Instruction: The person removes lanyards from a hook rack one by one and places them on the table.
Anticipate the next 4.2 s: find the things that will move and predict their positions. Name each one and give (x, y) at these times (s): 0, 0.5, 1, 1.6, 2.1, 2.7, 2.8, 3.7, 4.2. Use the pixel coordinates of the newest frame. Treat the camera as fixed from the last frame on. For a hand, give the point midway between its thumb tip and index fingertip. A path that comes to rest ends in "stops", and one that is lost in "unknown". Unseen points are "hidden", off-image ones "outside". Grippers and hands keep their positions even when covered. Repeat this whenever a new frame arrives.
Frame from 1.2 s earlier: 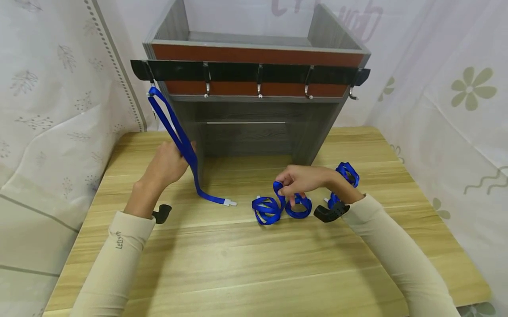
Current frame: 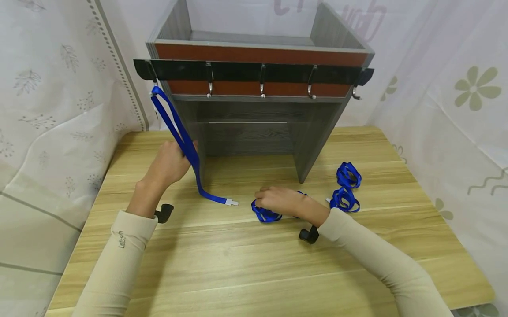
blue lanyard with white clip: (189, 151) (189, 151) (189, 151) (189, 151) (189, 151) (195, 171) (195, 169) (197, 159) (219, 117)
right hand: (257, 207) (260, 207) (256, 191) (251, 168) (203, 134) (162, 127) (166, 123) (171, 109) (204, 67)

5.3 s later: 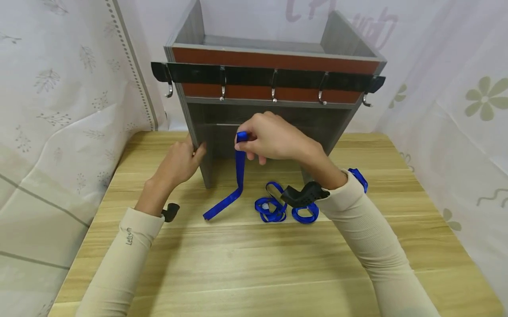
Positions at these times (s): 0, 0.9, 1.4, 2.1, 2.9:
blue lanyard with white clip: (239, 176) (228, 196) (222, 206) (228, 208) (225, 212)
right hand: (232, 149) (203, 171) (200, 202) (226, 204) (220, 206)

